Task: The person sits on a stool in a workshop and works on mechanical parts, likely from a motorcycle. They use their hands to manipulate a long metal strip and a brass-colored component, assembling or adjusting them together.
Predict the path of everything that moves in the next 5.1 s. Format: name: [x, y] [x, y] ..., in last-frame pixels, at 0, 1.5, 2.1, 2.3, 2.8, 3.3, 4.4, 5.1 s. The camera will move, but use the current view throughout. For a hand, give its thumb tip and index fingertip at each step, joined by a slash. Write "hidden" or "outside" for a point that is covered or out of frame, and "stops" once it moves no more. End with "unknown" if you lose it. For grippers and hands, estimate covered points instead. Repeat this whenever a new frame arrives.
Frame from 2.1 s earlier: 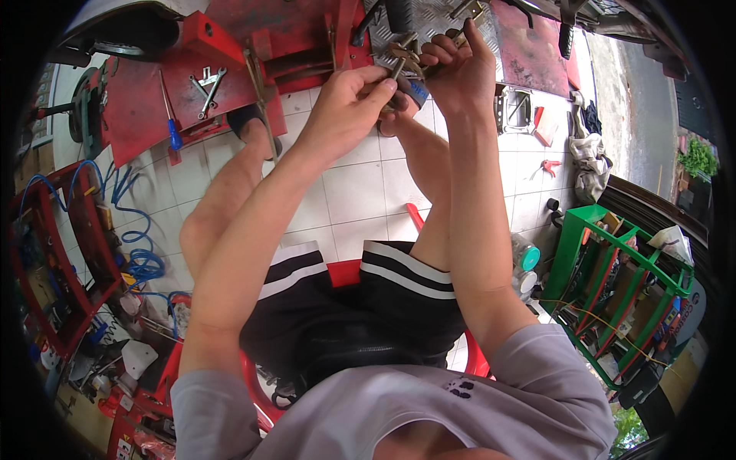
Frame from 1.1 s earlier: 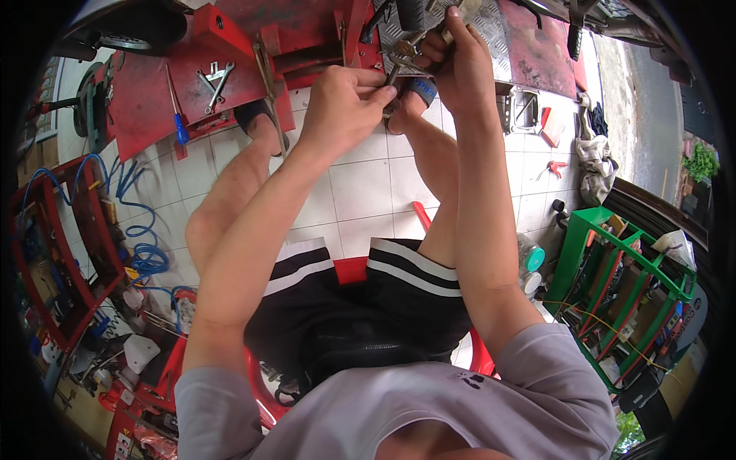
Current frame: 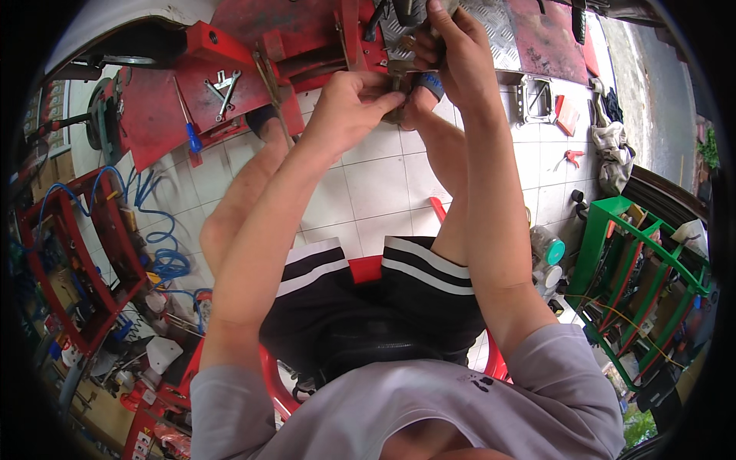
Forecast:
left hand: [400, 99]/[401, 89] [389, 92]/[393, 80] [392, 96]/[401, 90] [384, 92]/[392, 85] [389, 98]/[391, 91] [399, 97]/[399, 84] stops
right hand: [431, 2]/[428, 16] [446, 2]/[437, 22] [466, 9]/[448, 21] [463, 1]/[433, 3] [470, 8]/[460, 31] [476, 7]/[463, 32] [491, 8]/[468, 31] [485, 7]/[460, 30]

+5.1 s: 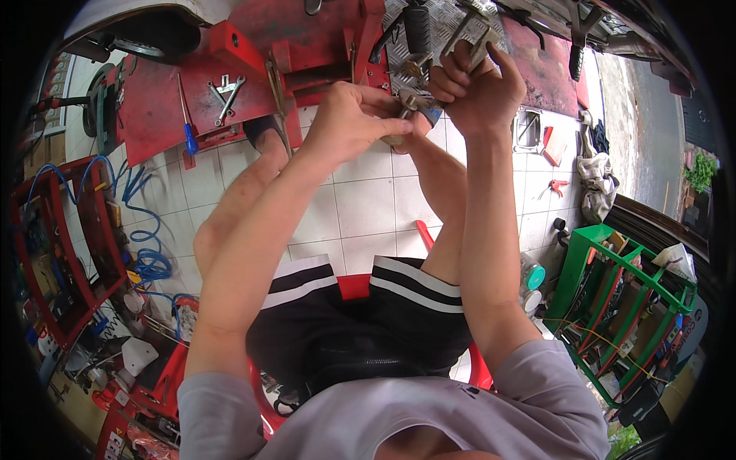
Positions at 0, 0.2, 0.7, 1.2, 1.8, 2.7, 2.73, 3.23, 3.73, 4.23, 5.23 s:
left hand: [402, 121]/[402, 113] [407, 123]/[410, 114] [401, 118]/[402, 108] [398, 123]/[392, 115] [398, 120]/[395, 111] [407, 122]/[402, 114] [406, 121]/[400, 114] [406, 110]/[402, 97] [399, 108]/[401, 100] [397, 110]/[395, 107] [401, 111]/[393, 108]
right hand: [495, 45]/[469, 65] [493, 44]/[468, 65] [494, 45]/[468, 64] [490, 45]/[465, 64] [492, 44]/[466, 63] [485, 43]/[459, 63] [486, 44]/[460, 63] [478, 42]/[455, 66] [464, 41]/[442, 67] [453, 43]/[434, 68] [443, 44]/[427, 66]

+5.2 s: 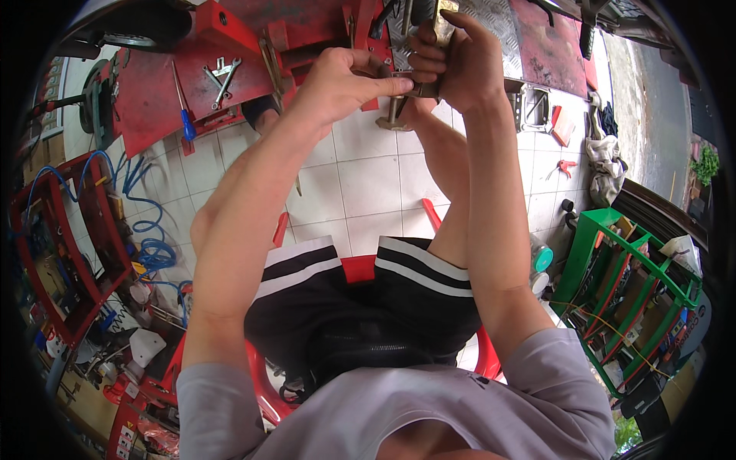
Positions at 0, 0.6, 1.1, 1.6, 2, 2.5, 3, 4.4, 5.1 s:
left hand: [405, 85]/[396, 82] [407, 80]/[396, 82] [410, 86]/[398, 84] [406, 88]/[394, 84] [404, 83]/[395, 82] [399, 84]/[395, 80] [403, 87]/[398, 76] [405, 88]/[398, 80] [387, 78]/[394, 65]
right hand: [448, 15]/[431, 37] [443, 14]/[431, 39] [444, 13]/[433, 38] [443, 12]/[435, 39] [442, 13]/[435, 40] [442, 12]/[435, 39] [449, 11]/[435, 41] [458, 8]/[444, 38] [479, 15]/[448, 45]

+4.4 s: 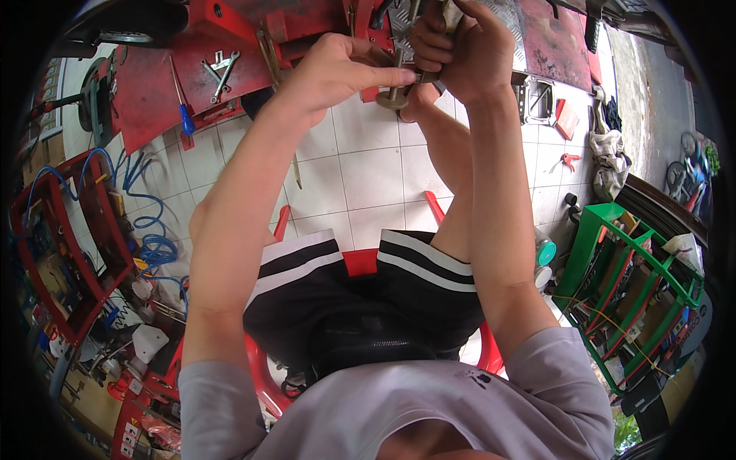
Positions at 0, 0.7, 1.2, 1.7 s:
left hand: [406, 78]/[399, 70] [388, 68]/[395, 54] [397, 66]/[397, 47] [407, 73]/[403, 49]
right hand: outside/[446, 27] [483, 3]/[451, 34] [488, 2]/[455, 33] [493, 4]/[458, 36]

